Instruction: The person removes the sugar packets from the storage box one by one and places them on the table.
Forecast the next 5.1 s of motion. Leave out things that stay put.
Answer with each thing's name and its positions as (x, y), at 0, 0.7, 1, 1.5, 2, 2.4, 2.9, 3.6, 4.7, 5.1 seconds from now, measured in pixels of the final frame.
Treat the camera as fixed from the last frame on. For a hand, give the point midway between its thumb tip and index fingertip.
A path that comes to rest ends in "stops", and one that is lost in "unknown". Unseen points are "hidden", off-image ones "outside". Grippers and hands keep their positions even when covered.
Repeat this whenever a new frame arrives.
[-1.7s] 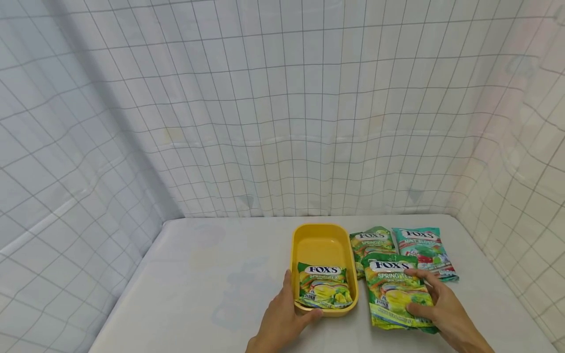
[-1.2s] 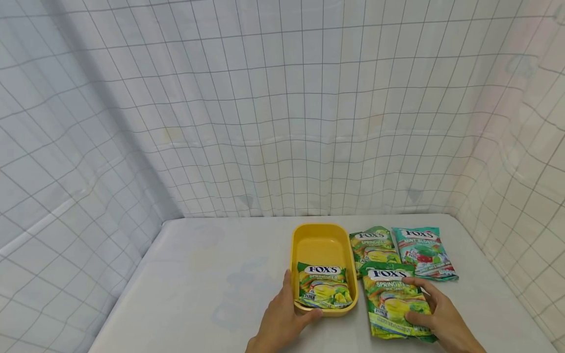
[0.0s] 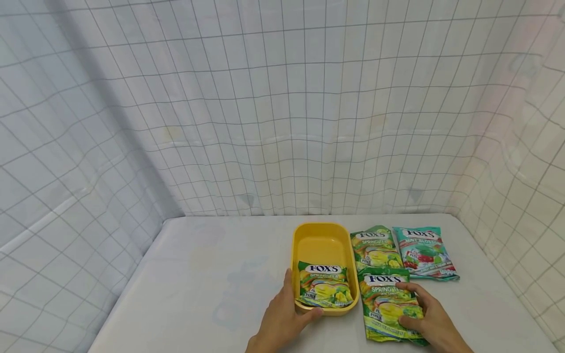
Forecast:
right hand: (387, 300) (389, 298) (392, 295) (391, 290) (390, 287) (388, 279) (382, 270) (371, 265) (345, 257) (340, 258)

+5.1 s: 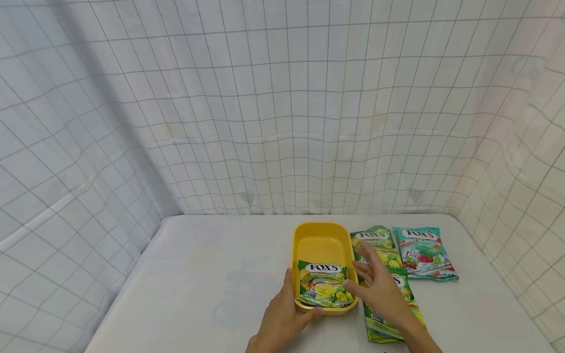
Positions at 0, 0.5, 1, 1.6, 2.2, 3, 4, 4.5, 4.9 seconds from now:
green Fox's candy packet: (325, 285) (325, 285) (325, 285) (325, 285) (323, 284) (322, 284) (320, 277) stops
right hand: (341, 257) (332, 259) (325, 259) (319, 261) stops

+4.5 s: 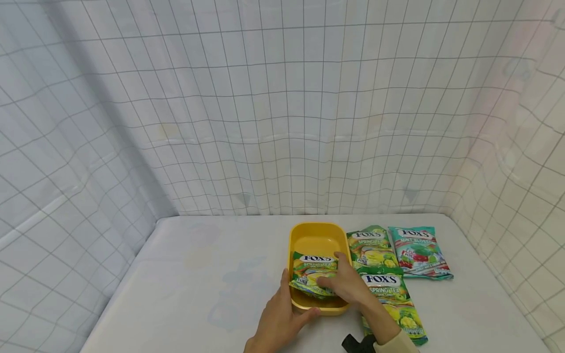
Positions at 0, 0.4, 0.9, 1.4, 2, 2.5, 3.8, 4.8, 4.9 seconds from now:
green Fox's candy packet: (316, 276) (316, 276) (315, 277) (314, 276) (315, 274) (316, 273) (331, 267) (360, 263) (363, 263)
right hand: (317, 264) (315, 266) (309, 269) (306, 267) (308, 265) (310, 264) (328, 257) (358, 256) (360, 256)

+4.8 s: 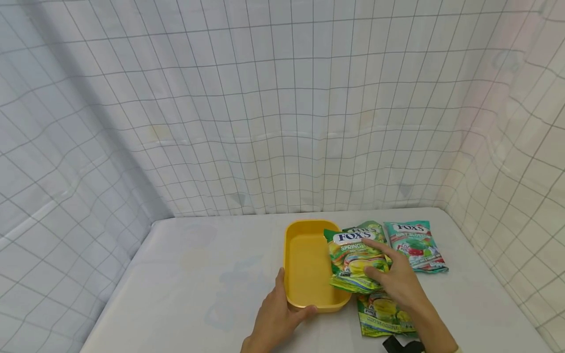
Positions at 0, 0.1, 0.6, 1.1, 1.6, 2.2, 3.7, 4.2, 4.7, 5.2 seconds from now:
green Fox's candy packet: (356, 260) (359, 260) (377, 263) (395, 267) (413, 270) (429, 272) (441, 293) (438, 295) stops
right hand: (353, 252) (355, 252) (372, 254) (391, 257) (410, 261) (425, 263) (437, 283) (432, 284) stops

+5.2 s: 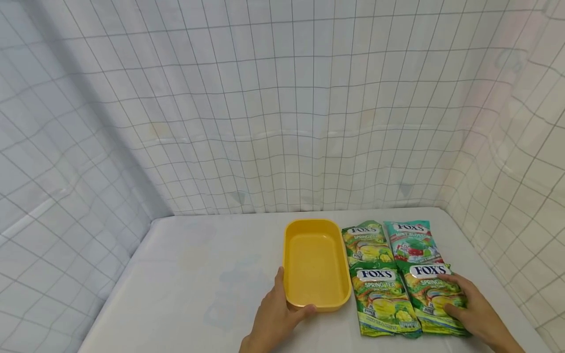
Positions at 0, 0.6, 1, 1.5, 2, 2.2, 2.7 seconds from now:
left hand: (288, 284) (288, 283) (283, 280) (280, 276) stops
right hand: (431, 288) (430, 287) (424, 277) (408, 262) (393, 253) (387, 251) (368, 250)

